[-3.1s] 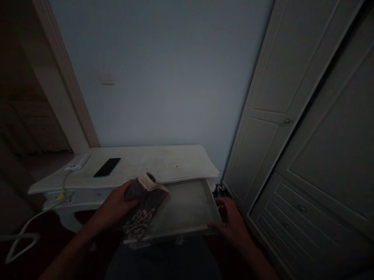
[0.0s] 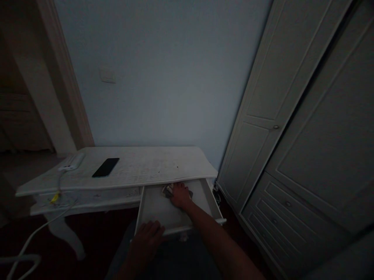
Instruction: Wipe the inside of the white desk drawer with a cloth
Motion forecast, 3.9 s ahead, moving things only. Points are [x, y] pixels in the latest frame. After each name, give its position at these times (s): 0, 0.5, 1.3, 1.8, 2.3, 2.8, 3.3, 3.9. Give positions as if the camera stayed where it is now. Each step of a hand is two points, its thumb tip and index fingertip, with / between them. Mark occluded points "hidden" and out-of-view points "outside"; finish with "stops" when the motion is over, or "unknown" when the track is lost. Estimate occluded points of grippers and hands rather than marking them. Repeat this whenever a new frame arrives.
patterned brown cloth: [173, 192] [153, 206] [169, 221] [176, 219] [188, 220] [202, 222] [170, 234] [163, 232]
left hand: [158, 233]/[164, 229] [159, 233]/[164, 230] [161, 231]/[161, 218] [165, 231]/[163, 213] [163, 229]/[162, 209] [161, 236]/[161, 226] [159, 237]/[162, 231] [159, 237]/[162, 230]
right hand: [170, 196]/[172, 186] [146, 219]/[151, 208] [178, 225]/[172, 223] [185, 227]/[179, 223] [158, 229]/[153, 226] [211, 230]/[205, 221] [179, 245]/[174, 227] [172, 243]/[169, 227]

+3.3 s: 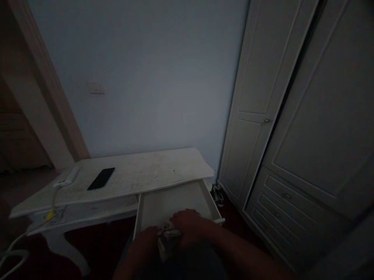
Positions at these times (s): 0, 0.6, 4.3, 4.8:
patterned brown cloth: [168, 240] [161, 239] [188, 219] [186, 217]
right hand: [178, 250]/[173, 232] [171, 249]/[168, 233] [196, 227]/[189, 220] [195, 223]/[190, 221]

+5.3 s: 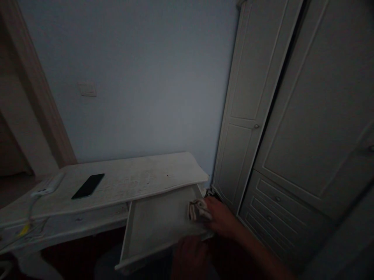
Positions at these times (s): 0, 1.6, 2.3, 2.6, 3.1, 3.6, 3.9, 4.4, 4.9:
patterned brown cloth: [198, 211] [200, 215] [172, 211] [184, 199] [156, 207] [138, 255] [142, 258] [190, 235] [158, 208]
white desk drawer: [165, 224] [170, 229] [168, 230] [168, 229] [171, 228] [170, 231] stops
left hand: [201, 258]/[198, 243] [185, 252]/[189, 246] [176, 255]/[179, 253] [176, 256]/[178, 254] [175, 257]/[180, 257] [171, 259]/[177, 256] [168, 263]/[178, 255] [172, 261]/[177, 256] [173, 261]/[177, 257]
right hand: [203, 224]/[199, 207] [206, 219]/[202, 210] [177, 220]/[177, 207] [180, 198]/[181, 192] [140, 208]/[139, 201] [146, 255]/[142, 251] [154, 256]/[150, 259] [201, 237]/[191, 233] [160, 215]/[158, 203]

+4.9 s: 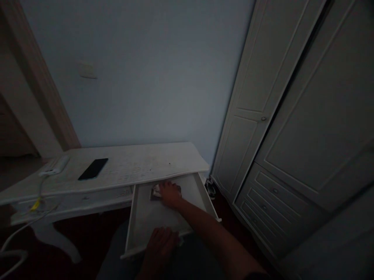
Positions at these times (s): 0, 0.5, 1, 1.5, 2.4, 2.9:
patterned brown cloth: [160, 192] [173, 200] [154, 194] [178, 192] [159, 224] hidden
right hand: [161, 198]/[160, 187] [178, 206]/[175, 196] [150, 204]/[154, 187] [180, 199]/[179, 189] [169, 230]/[163, 227] unknown

